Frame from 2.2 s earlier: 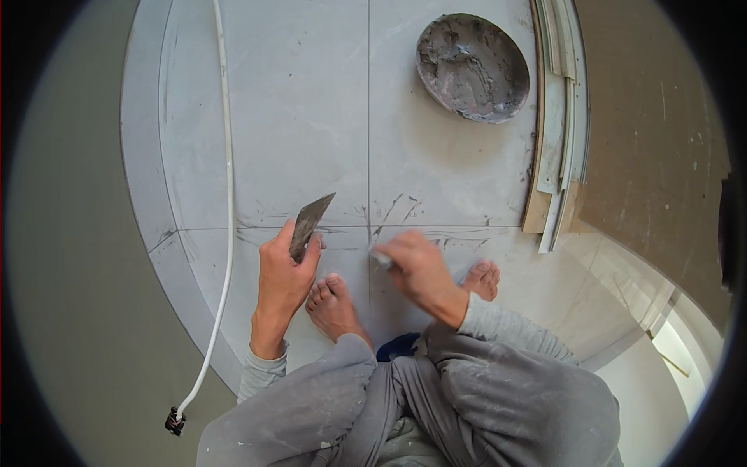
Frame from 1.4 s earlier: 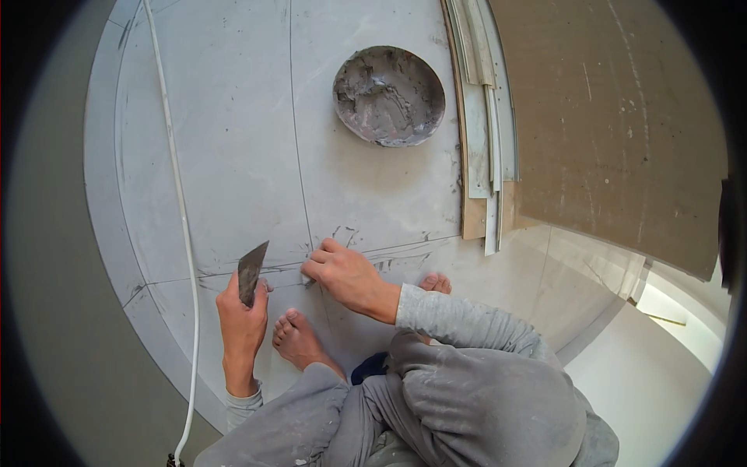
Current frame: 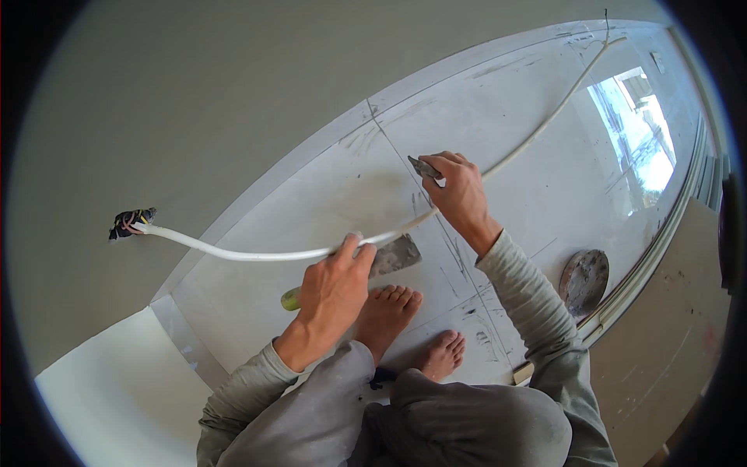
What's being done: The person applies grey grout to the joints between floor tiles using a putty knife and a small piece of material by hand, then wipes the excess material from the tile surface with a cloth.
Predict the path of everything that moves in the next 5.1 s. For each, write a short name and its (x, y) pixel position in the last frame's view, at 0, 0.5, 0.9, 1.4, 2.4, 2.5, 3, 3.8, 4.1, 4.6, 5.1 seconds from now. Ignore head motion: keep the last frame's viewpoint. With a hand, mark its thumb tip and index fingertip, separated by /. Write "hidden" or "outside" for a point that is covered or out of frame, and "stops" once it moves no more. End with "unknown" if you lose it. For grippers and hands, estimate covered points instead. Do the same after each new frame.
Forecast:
putty knife with green handle: (371, 265) (370, 306) (369, 261) (383, 181) (406, 200) (404, 199) (359, 235) (376, 193) (363, 220) (356, 275) (351, 307)
small grey grout pad: (425, 169) (415, 161) (441, 150) (474, 199) (501, 211) (500, 209) (491, 200) (448, 174) (386, 152) (391, 139) (399, 153)
white electrical cable: (394, 232) (400, 274) (420, 262) stops
left hand: (356, 274)/(365, 251) (352, 303)/(366, 286) (376, 262)/(382, 261) (384, 157)/(391, 172) (411, 190)/(415, 198) (409, 188)/(414, 196) (375, 232)/(375, 228) (394, 184)/(393, 183) (380, 214)/(383, 214) (367, 283)/(373, 275) (351, 318)/(362, 297)
right hand: (431, 177)/(425, 162) (420, 171)/(412, 157) (444, 157)/(441, 144) (474, 208)/(473, 192) (501, 218)/(500, 204) (499, 217)/(499, 203) (492, 207)/(490, 194) (451, 183)/(451, 166) (399, 159)/(391, 145) (407, 143)/(395, 138) (416, 157)/(397, 148)

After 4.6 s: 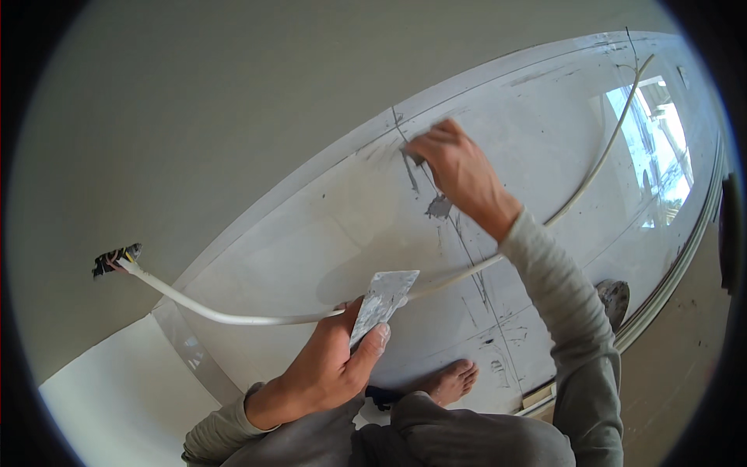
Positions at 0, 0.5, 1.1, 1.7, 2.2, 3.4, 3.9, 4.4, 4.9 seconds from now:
putty knife with green handle: (371, 318) (362, 352) (370, 355) (370, 358) (384, 359) (387, 290) (375, 293) (389, 318) (416, 378)
small grey grout pad: (414, 153) (423, 170) (459, 241) (440, 240) (413, 168) (468, 278) (505, 373) (493, 368) (511, 368)
left hand: (384, 331)/(390, 316) (364, 364)/(377, 339) (368, 364)/(376, 348) (369, 372)/(383, 348) (371, 370)/(382, 344) (406, 284)/(409, 253) (395, 293)/(396, 271) (394, 317)/(390, 310) (409, 383)/(409, 365)
right hand: (433, 158)/(419, 152) (443, 174)/(422, 163) (478, 243)/(460, 238) (457, 240)/(442, 239) (434, 164)/(413, 159) (477, 294)/(482, 291) (508, 385)/(507, 375) (494, 383)/(493, 378) (514, 382)/(513, 374)

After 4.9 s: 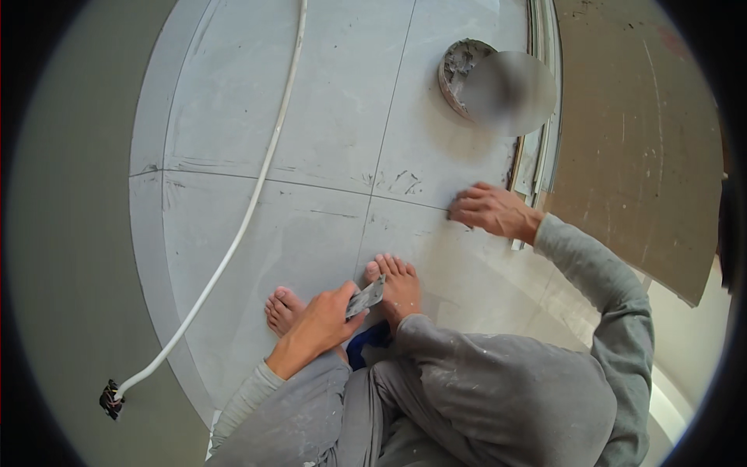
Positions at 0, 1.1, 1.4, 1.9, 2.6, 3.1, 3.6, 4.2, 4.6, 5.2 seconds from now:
putty knife with green handle: (360, 302) (349, 100) stops
small grey grout pad: (452, 214) (456, 186) (419, 175) (448, 151) outside outside outside outside outside outside
dark blue cloth: (366, 340) (366, 340) (380, 340) (395, 311) (412, 221) stops
left hand: (366, 311)/(351, 297) (356, 127)/(339, 90) (379, 354)/(383, 338) (392, 299)/(394, 285) (365, 36)/(356, 26) (312, 62)/(328, 48) (324, 77)/(343, 63) (364, 52)/(358, 41) (364, 53)/(353, 50) (375, 58)/(360, 54)
right hand: (470, 222)/(459, 216) (456, 188)/(446, 181) (424, 171)/(413, 166) (451, 149)/(437, 140) outside outside outside outside outside outside

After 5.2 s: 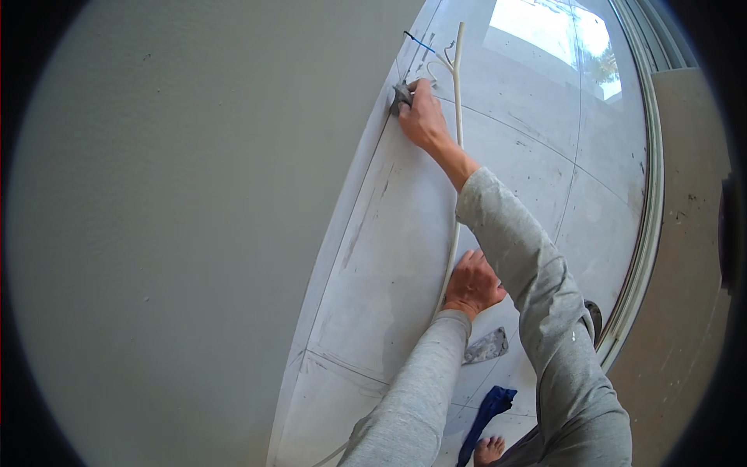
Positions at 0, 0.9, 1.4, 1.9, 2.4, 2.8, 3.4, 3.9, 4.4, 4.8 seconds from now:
small grey grout pad: (400, 98) (407, 77) (458, 192) (569, 378) (599, 458) outside outside outside outside (548, 424)
dark blue cloth: (487, 413) (487, 413) (487, 413) (487, 413) (487, 413) (481, 454) (500, 455) outside outside outside
left hand: (500, 282)/(488, 275) (503, 273)/(497, 267) (500, 270)/(497, 263) (491, 249)/(494, 243) (449, 455)/(471, 453) (456, 446)/(462, 441) (480, 419)/(481, 413) (519, 455)/(519, 451) (494, 423)/(488, 418) (434, 401)/(441, 394)
right hand: (407, 104)/(413, 91) (411, 81)/(417, 69) (463, 195)/(470, 178) (570, 383)/(576, 366) (600, 460)/(606, 451) outside/(593, 466) outside outside outside (548, 425)/(550, 413)

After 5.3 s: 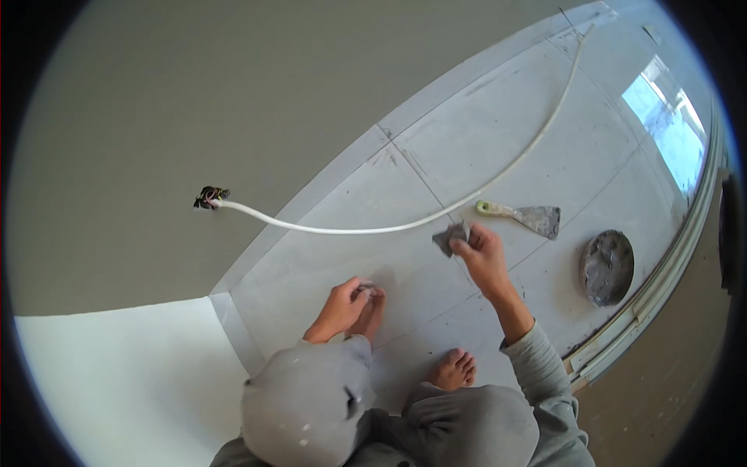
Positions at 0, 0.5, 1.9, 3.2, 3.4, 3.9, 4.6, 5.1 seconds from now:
small grey grout pad: (451, 238) (406, 144) (454, 196) (392, 147) (381, 160) (363, 182) (387, 158) (385, 161)
white electrical cable: (426, 219) (426, 219) (426, 219) (426, 219) (426, 219) (426, 219) (386, 262) (382, 272)
left hand: (369, 291)/(376, 286) (305, 310)/(308, 304) (319, 458)/(324, 452) (281, 323)/(280, 310) (315, 269)/(313, 257) (312, 261)/(307, 257) (311, 262)/(325, 222) (311, 274)/(325, 227)
right hand: (453, 240)/(451, 235) (403, 144)/(418, 140) (459, 198)/(463, 183) (391, 158)/(397, 154) (379, 167)/(385, 158) (357, 191)/(362, 184) (390, 166)/(389, 149) (375, 167)/(383, 165)

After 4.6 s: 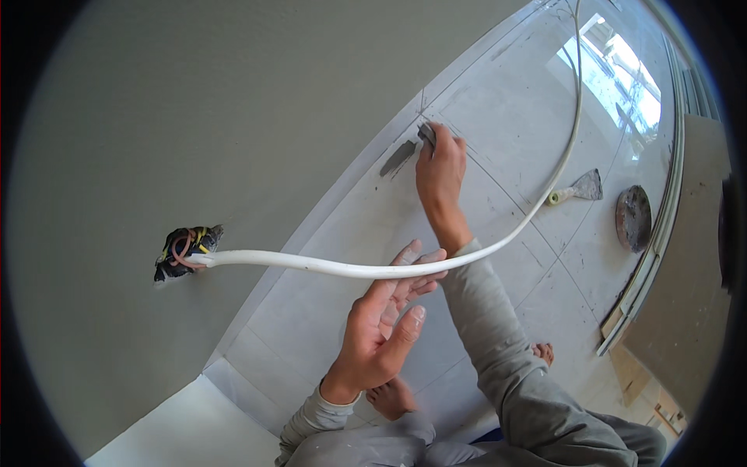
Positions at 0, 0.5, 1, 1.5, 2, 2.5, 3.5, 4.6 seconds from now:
small grey grout pad: (427, 135) (420, 140) (360, 189) (411, 138) (399, 157) (332, 221) (348, 208) (320, 251)
white electrical cable: (438, 266) (431, 272) (432, 271) (428, 275) (426, 267) (431, 276) (438, 275) (422, 262)
left hand: (420, 308)/(413, 240) (416, 324)/(407, 247) (408, 330)/(396, 246) (406, 335)/(389, 248) (420, 347)/(385, 245) (424, 363)/(391, 248) (424, 363)/(399, 251) (426, 367)/(391, 262)
right hand: (431, 145)/(428, 124) (408, 149)/(417, 146) (367, 192)/(384, 175) (421, 151)/(425, 128) (399, 170)/(405, 150) (341, 233)/(340, 222) (362, 224)/(354, 206) (321, 263)/(327, 244)

